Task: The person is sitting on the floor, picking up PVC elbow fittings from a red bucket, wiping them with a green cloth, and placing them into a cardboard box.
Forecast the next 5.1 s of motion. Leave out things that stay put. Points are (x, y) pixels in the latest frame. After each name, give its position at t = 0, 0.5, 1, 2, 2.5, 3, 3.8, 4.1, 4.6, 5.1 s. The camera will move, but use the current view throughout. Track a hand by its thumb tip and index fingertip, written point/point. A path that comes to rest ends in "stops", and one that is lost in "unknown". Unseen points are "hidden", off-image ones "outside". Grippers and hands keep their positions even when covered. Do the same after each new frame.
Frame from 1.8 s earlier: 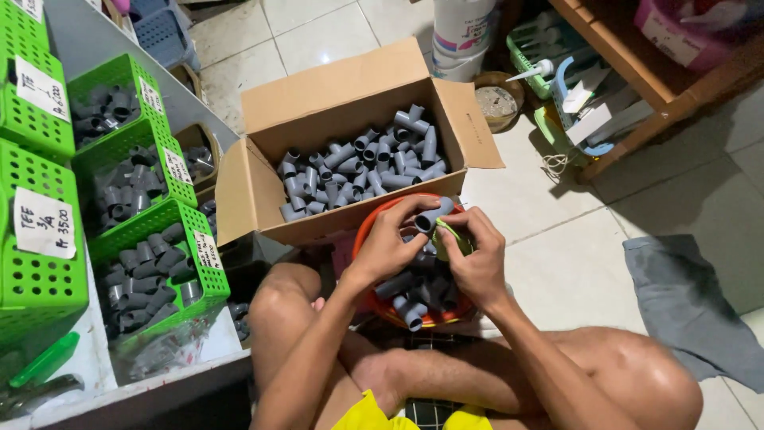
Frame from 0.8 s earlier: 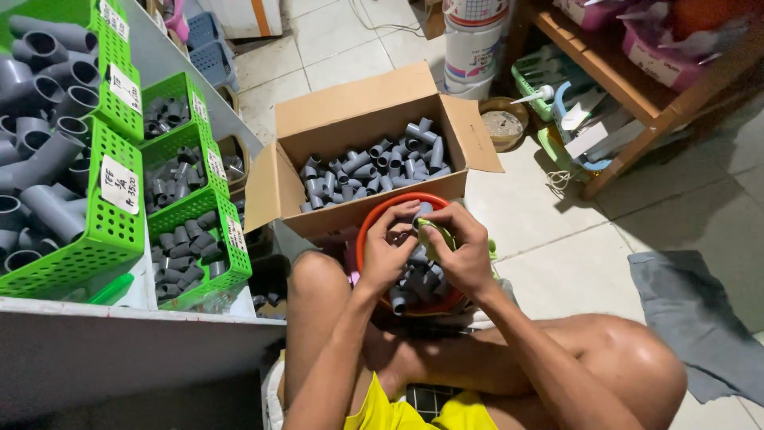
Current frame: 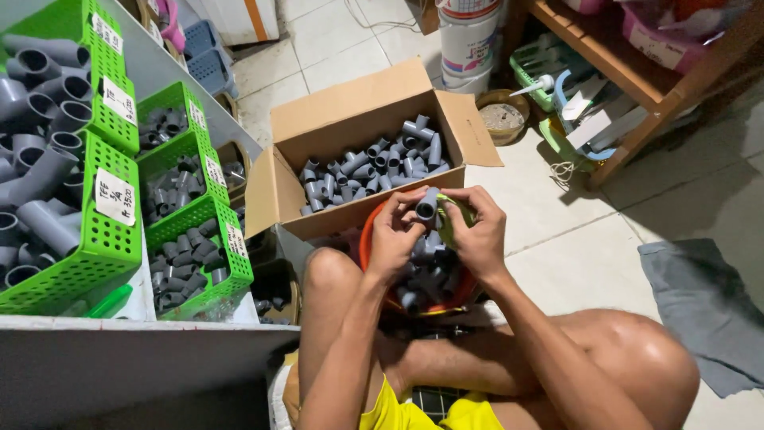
gray PVC tee fitting: (427, 205) (451, 205) (444, 191) (468, 210) (480, 223) (455, 211) (451, 247) (444, 252) (438, 248) (432, 257)
green cloth: (451, 216) (473, 202) (512, 239) (479, 237) (522, 238) (447, 234) (459, 241) (463, 243) (465, 260) (450, 267)
left hand: (428, 226)/(423, 196) (453, 220)/(447, 199) (447, 205)/(436, 191) (460, 227)/(461, 204) (466, 251)/(466, 215) outside (426, 277)/(425, 243) (454, 271)/(443, 245) (444, 262)/(435, 240) (433, 267)/(428, 245)
right hand: (443, 203)/(441, 192) (463, 194)/(464, 185) (455, 206)/(458, 198) (488, 197)/(483, 193) (486, 207)/(477, 212) (467, 196)/(456, 206) (466, 230)/(463, 233) (460, 248)/(461, 241) (461, 258)/(451, 248) (451, 250)/(442, 249)

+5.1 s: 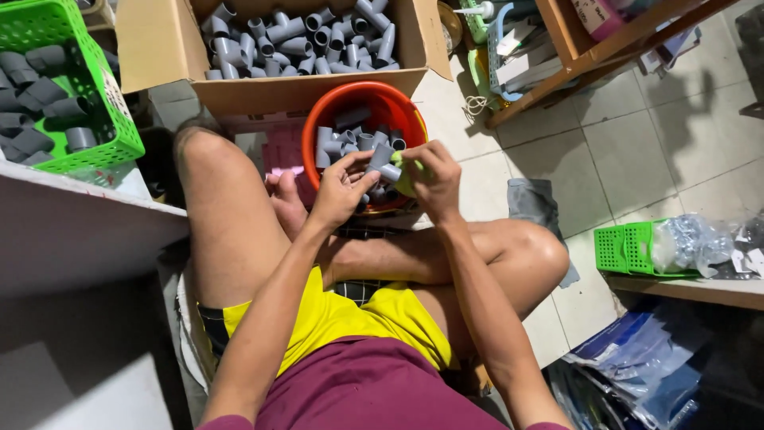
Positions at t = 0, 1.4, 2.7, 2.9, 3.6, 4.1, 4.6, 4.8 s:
gray PVC tee fitting: (382, 162) (384, 212) (395, 239) (378, 217) (368, 217) (397, 223) (416, 240) (415, 238)
green cloth: (405, 176) (428, 209) (434, 225) (426, 214) (428, 224) (432, 222) (444, 212) (442, 212)
left hand: (379, 175)/(376, 149) (386, 231)/(378, 204) (400, 254)/(389, 228) (383, 226)/(374, 208) (376, 231)/(363, 202) (394, 243)/(392, 216) (403, 264)/(425, 242) (416, 261)/(412, 229)
right hand: (406, 158)/(401, 155) (384, 251)/(397, 222) (386, 279)/(410, 228) (365, 282)/(386, 230) (394, 240)/(386, 219) (397, 245)/(420, 219) (424, 232)/(419, 218) (420, 235)/(429, 219)

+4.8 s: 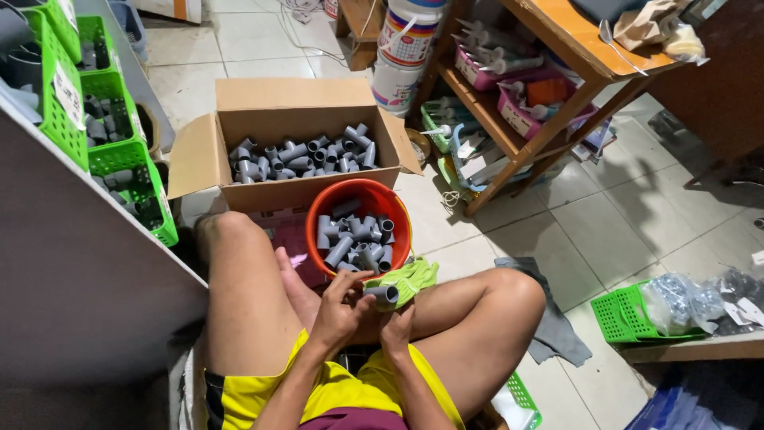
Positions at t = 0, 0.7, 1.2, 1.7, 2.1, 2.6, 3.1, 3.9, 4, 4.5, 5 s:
gray PVC tee fitting: (382, 295) (374, 292) (379, 288) (377, 284) (374, 284) hidden hidden (342, 243) (337, 242) (346, 244) (356, 250)
green cloth: (408, 278) (405, 279) (408, 277) (405, 276) (404, 270) (389, 256) (388, 253) (384, 252) (378, 253) (382, 260) (381, 266)
left hand: (377, 298)/(375, 276) (377, 297)/(367, 279) (370, 299)/(375, 279) (374, 296)/(368, 278) (370, 307)/(373, 278) (351, 274)/(345, 246) (354, 264)/(346, 242) (347, 270)/(341, 244) (349, 271)/(344, 240) (343, 259)/(345, 241) (354, 265)/(356, 244)
right hand: (390, 302)/(398, 287) (380, 301)/(391, 288) (394, 301)/(392, 284) (369, 294)/(389, 280) (382, 286)/(379, 274) (350, 292)/(362, 265) (352, 289)/(362, 246) (349, 281)/(362, 238) (336, 296)/(350, 252) (352, 279)/(355, 250) (375, 256)/(373, 246)

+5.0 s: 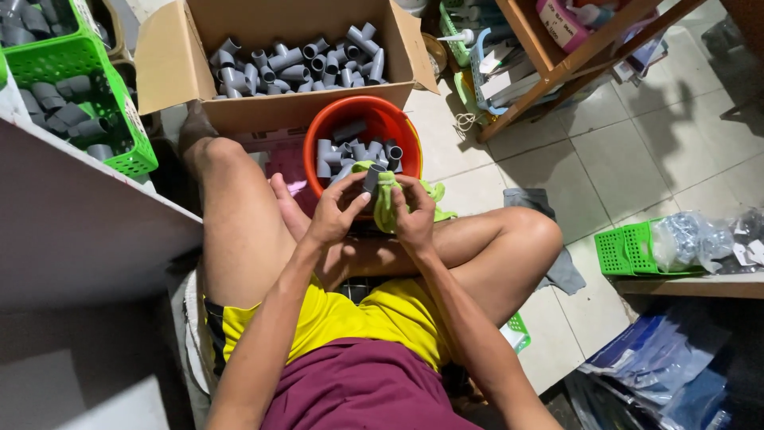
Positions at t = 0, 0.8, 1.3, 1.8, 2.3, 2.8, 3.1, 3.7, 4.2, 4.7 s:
left hand: (369, 198)/(371, 174) (359, 190)/(356, 165) (354, 191)/(356, 172) (363, 194)/(363, 172) (356, 196)/(358, 172) (358, 195)/(364, 166) (361, 193)/(370, 170) (361, 194)/(364, 165) (369, 193)/(366, 164) (356, 181)/(354, 161)
right hand: (393, 190)/(391, 178) (377, 203)/(378, 180) (385, 199)/(377, 193) (393, 193)/(399, 181) (387, 198)/(388, 181) (383, 193)/(390, 178) (385, 192)/(388, 184) (374, 195)/(387, 176) (382, 196)/(386, 179) (369, 203)/(382, 174)

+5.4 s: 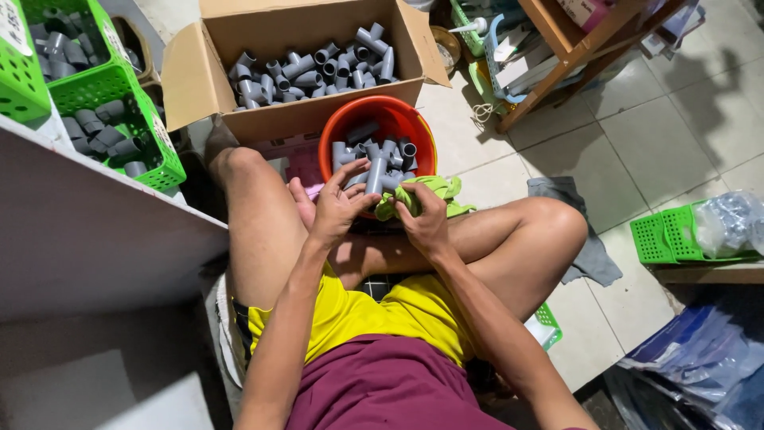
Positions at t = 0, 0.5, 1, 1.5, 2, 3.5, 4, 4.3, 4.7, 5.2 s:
left hand: (382, 197)/(365, 159) (388, 202)/(376, 162) (377, 201)/(375, 175) (366, 185)/(366, 170) (372, 186)/(368, 162) (374, 187)/(380, 172) (373, 196)/(374, 163) (370, 196)/(376, 165) (370, 191)/(378, 180) (379, 192)/(375, 186)

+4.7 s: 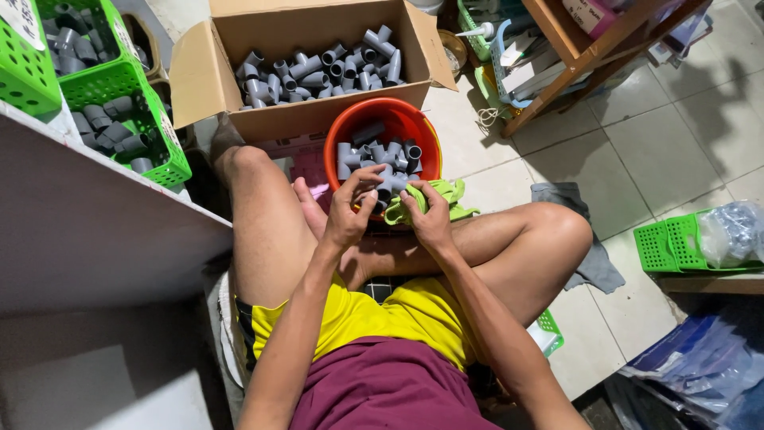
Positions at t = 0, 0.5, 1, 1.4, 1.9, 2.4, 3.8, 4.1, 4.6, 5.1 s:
left hand: (376, 192)/(384, 181) (385, 193)/(380, 187) (387, 198)/(382, 172) stops

